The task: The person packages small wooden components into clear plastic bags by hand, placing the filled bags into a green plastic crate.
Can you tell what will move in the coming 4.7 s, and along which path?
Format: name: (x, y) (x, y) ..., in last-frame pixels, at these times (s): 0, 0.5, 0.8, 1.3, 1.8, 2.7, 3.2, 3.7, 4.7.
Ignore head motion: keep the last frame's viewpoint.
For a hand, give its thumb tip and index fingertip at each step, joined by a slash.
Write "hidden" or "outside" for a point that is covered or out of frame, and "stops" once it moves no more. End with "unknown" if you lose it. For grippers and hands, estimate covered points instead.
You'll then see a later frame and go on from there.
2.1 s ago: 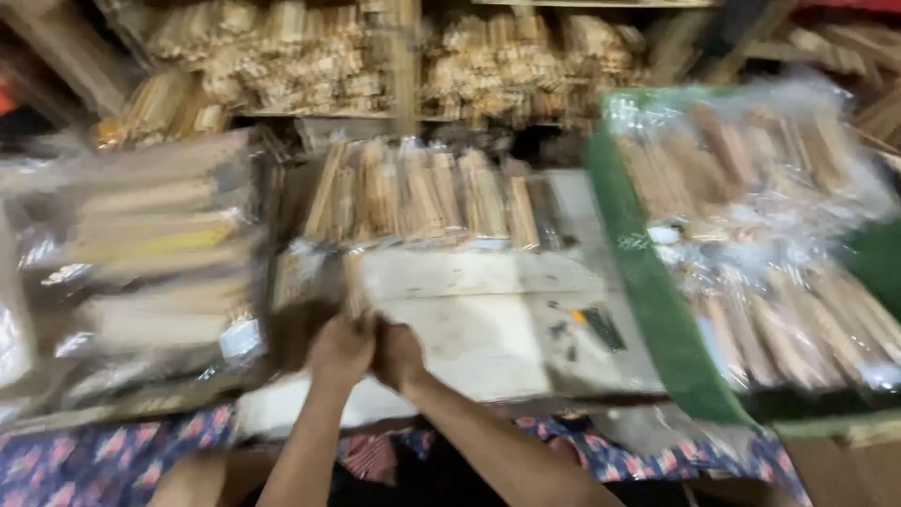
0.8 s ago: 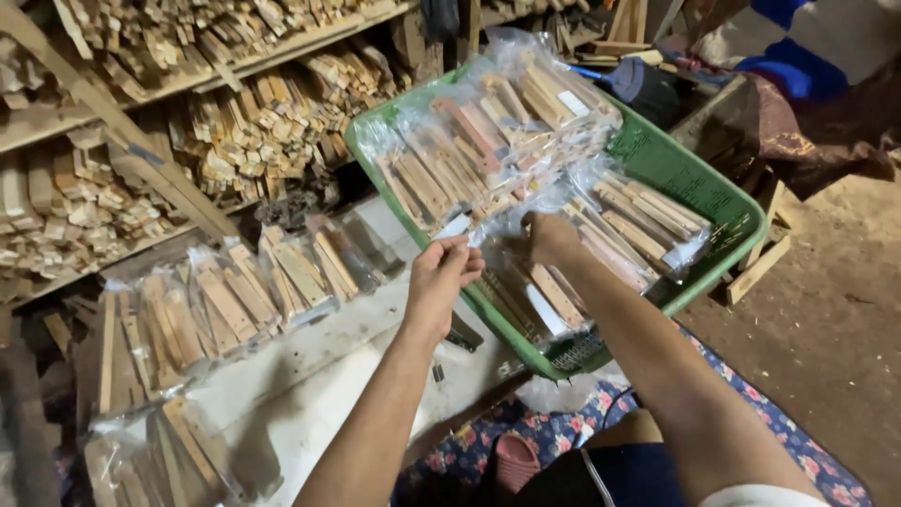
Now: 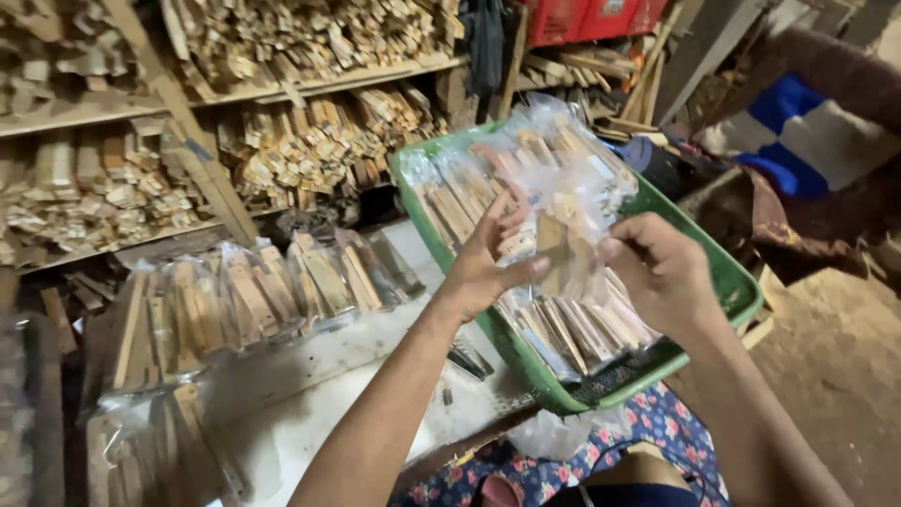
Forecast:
clear bag of wooden sticks: (566, 251) (450, 331) (393, 361) (362, 418) (368, 410) stops
left hand: (557, 260)/(504, 194) (427, 327)/(422, 330) (354, 348)/(363, 353) (346, 399)/(342, 396) (352, 419)/(336, 373) (355, 396)/(358, 380) (331, 402)/(348, 390) (352, 399)/(343, 345) (350, 377)/(368, 367)
right hand: (606, 245)/(604, 241) (489, 337)/(481, 289) (447, 369)/(457, 362) (385, 390)/(400, 392) (420, 394)/(427, 392) (410, 375)/(403, 372) (420, 377)/(414, 389) (417, 382)/(409, 374) (396, 376)/(385, 382)

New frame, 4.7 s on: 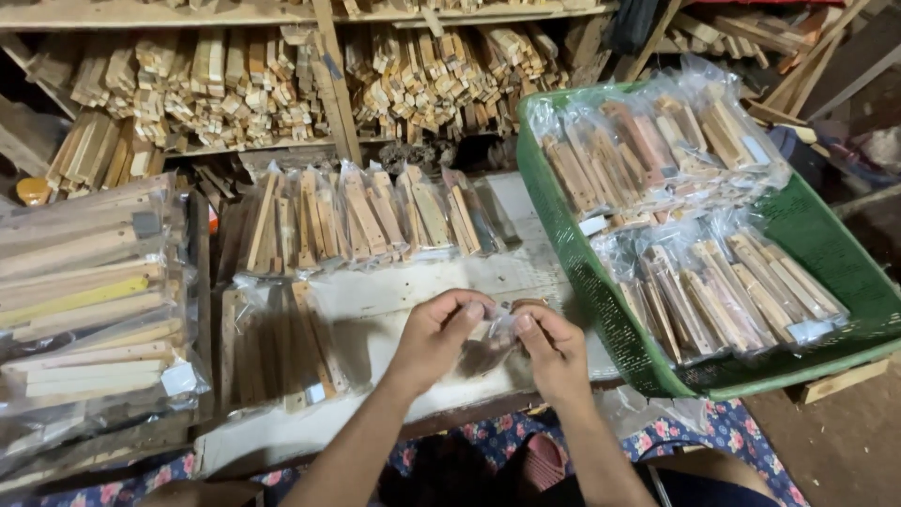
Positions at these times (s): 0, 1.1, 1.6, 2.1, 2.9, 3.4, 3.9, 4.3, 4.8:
clear bag of wooden sticks: (487, 338) (485, 340) (466, 321) (470, 323) (474, 325) (478, 325) (462, 302) (374, 338) (294, 328)
small black and orange stapler: hidden hidden (554, 315) (534, 298) (507, 303) (507, 301) (534, 285) (539, 319) (551, 322)
left hand: (480, 302)/(495, 298) (497, 338)/(490, 309) (465, 281)/(470, 278) (474, 282)/(480, 279) (484, 288)/(484, 286) (506, 325)/(492, 274) (468, 314)/(449, 301) (371, 311)/(353, 317) (286, 316)/(272, 325)
right hand: (514, 313)/(501, 317) (492, 312)/(494, 311) (542, 314)/(548, 291) (527, 311)/(538, 287) (494, 324)/(496, 281) (502, 312)/(500, 285) (526, 292)/(536, 277) (533, 322)/(549, 300) (317, 374)/(310, 342)

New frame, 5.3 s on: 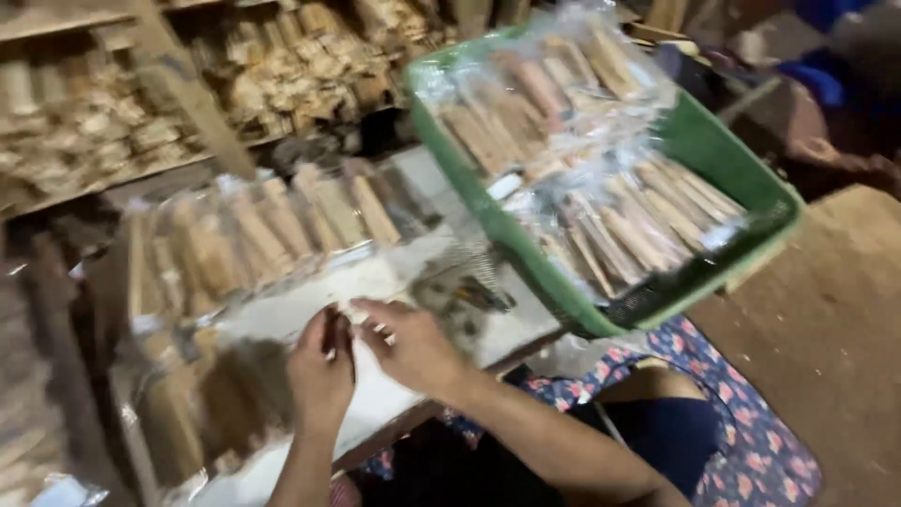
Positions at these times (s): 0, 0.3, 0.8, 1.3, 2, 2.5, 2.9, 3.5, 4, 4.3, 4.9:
clear bag of wooden sticks with a yellow piece: hidden (574, 257) (582, 257) (589, 251) (573, 123) (387, 330) (384, 339) (386, 336) (399, 336) (390, 345) (400, 342)
left hand: (341, 324)/(336, 307) (528, 243)/(525, 219) (585, 213)/(573, 204) (582, 208)/(572, 202) (635, 83)/(600, 37) (380, 295)/(380, 276) (356, 316)/(353, 312) (370, 308)/(370, 301) (359, 322)/(375, 311) (376, 304)/(372, 294) (395, 316)/(407, 313)
right hand: (362, 329)/(350, 302) (571, 206)/(566, 198) (576, 244)/(579, 226) (576, 222)/(585, 219) (566, 154)/(552, 130) (392, 293)/(390, 257) (423, 305)/(446, 292) (465, 261)/(484, 254) (450, 291)/(445, 294) (466, 278)/(445, 250) (426, 287)/(418, 279)

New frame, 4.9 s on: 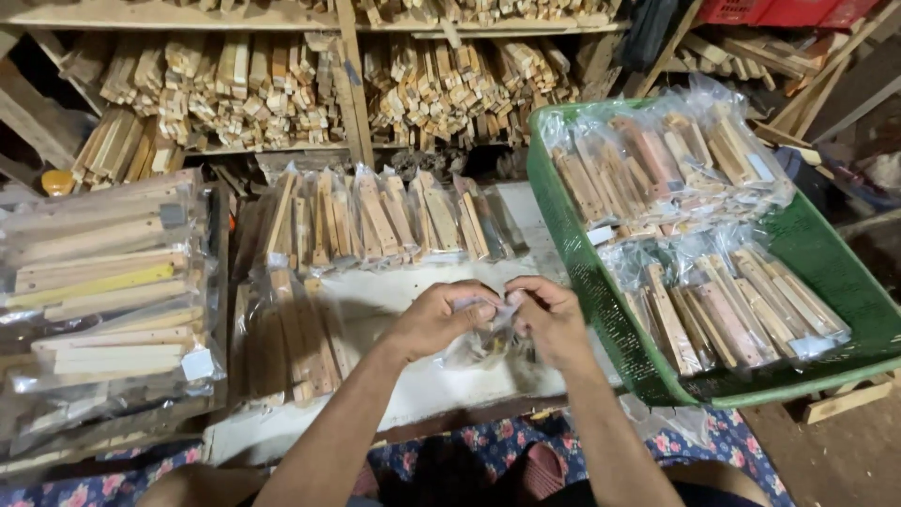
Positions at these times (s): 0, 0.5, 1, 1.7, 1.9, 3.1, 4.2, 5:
clear bag of wooden sticks with a yellow piece: (483, 335) (494, 327) (472, 347) (471, 347) (467, 353) (479, 334) (490, 337) (482, 326)
small black and orange stapler: hidden hidden hidden hidden hidden (553, 325) (520, 308) (522, 294)
left hand: (492, 308)/(500, 309) (504, 311)/(508, 302) (487, 320)/(488, 309) (499, 308)/(502, 293) (500, 317)/(503, 288) (488, 291)/(493, 289) (487, 296)/(502, 294) (511, 363)/(494, 320)
right hand: (515, 297)/(510, 288) (511, 301)/(505, 291) (496, 327)/(490, 337) (495, 318)/(490, 318) (489, 321)/(495, 284) (554, 342)/(553, 317) (508, 327)/(513, 282) (505, 306)/(516, 279)

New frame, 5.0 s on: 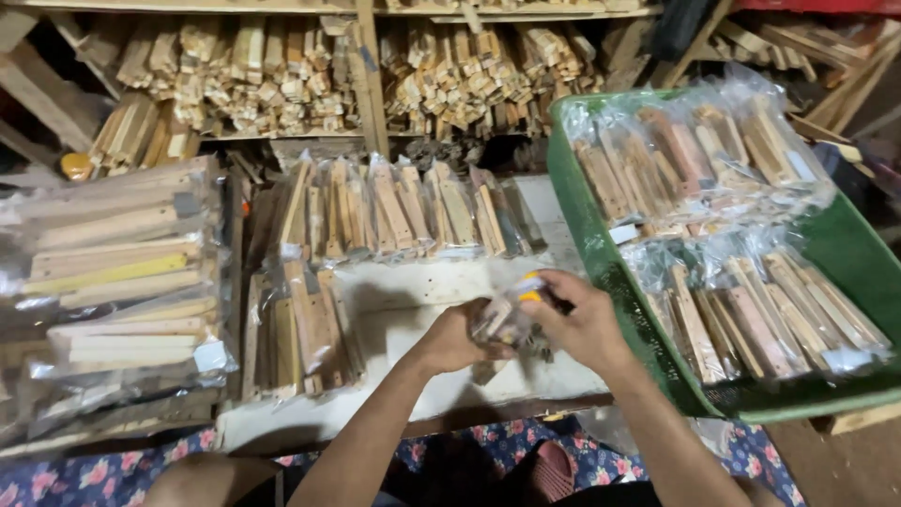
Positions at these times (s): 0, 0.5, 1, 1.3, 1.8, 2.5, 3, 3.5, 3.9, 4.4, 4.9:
clear bag of wooden sticks with a yellow piece: (498, 324) (462, 299) (442, 185) (440, 194) (440, 204) stops
clear bag of wooden sticks with a pinkish piece: (681, 156) (681, 156) (681, 156) (681, 156) (674, 155) (708, 132) (667, 220) (517, 341) (496, 344) (500, 335) (498, 344)
small black and orange stapler: (542, 293) (572, 329) (578, 334) (582, 338) (589, 343) stops
left hand: (528, 363)/(510, 317) (467, 271)/(455, 285) (443, 182)/(429, 182) (447, 208)/(438, 216) (662, 169)/(649, 161) (720, 107)/(655, 135) (675, 205)/(649, 207) (513, 342)/(507, 343) (469, 332)/(474, 331) (487, 344)/(480, 301) (464, 320)/(484, 321)
right hand: (523, 304)/(535, 276) (550, 340)/(566, 318) (453, 204)/(456, 210) (451, 217)/(457, 215) (694, 157)/(698, 160) (729, 145)/(726, 148) (781, 231)/(814, 183) (556, 329)/(558, 321) (528, 355)/(542, 317) (517, 335)/(529, 335) (549, 335)/(539, 339)

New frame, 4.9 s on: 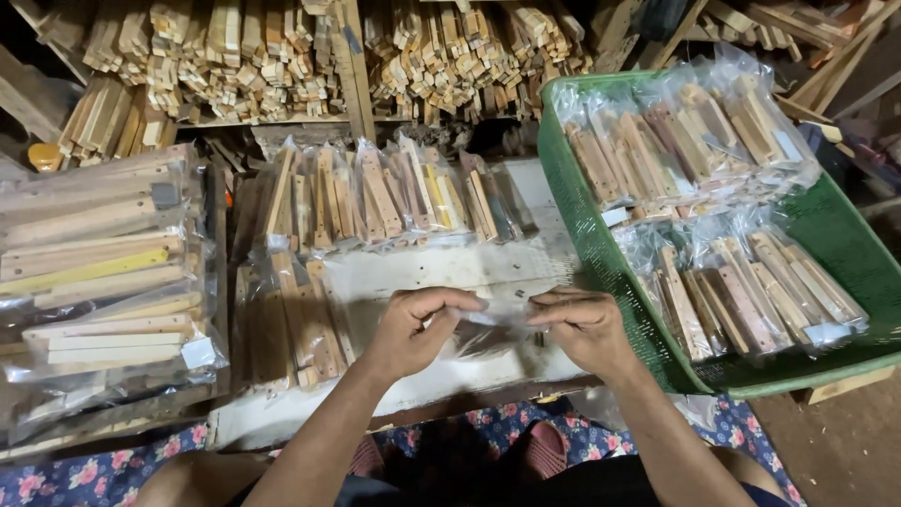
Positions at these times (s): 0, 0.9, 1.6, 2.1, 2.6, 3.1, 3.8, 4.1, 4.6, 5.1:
clear bag of wooden sticks with a pinkish piece: (493, 330) (499, 325) (489, 325) (488, 326) (476, 341) (485, 333) (484, 323) (486, 325) stops
small black and orange stapler: (580, 326) (580, 326) (580, 326) (580, 326) (580, 326) (580, 326) (571, 317) (568, 315) (531, 299) (520, 308)
left hand: (458, 307)/(478, 307) (481, 303)/(480, 274) (495, 305)/(504, 306) (473, 304)/(486, 300) (484, 308)/(485, 289) (478, 293)/(482, 298) (479, 285)/(485, 283) (480, 287)/(486, 288) (492, 292)/(493, 289) (491, 292)/(494, 285)
right hand: (542, 319)/(533, 323) (538, 304)/(530, 301) (511, 292)/(506, 287) (521, 304)/(510, 310) (488, 313)/(492, 299) (492, 297)/(491, 304) (552, 310)/(555, 294) (561, 312)/(574, 297) (496, 291)/(499, 294) (510, 322)/(512, 283)

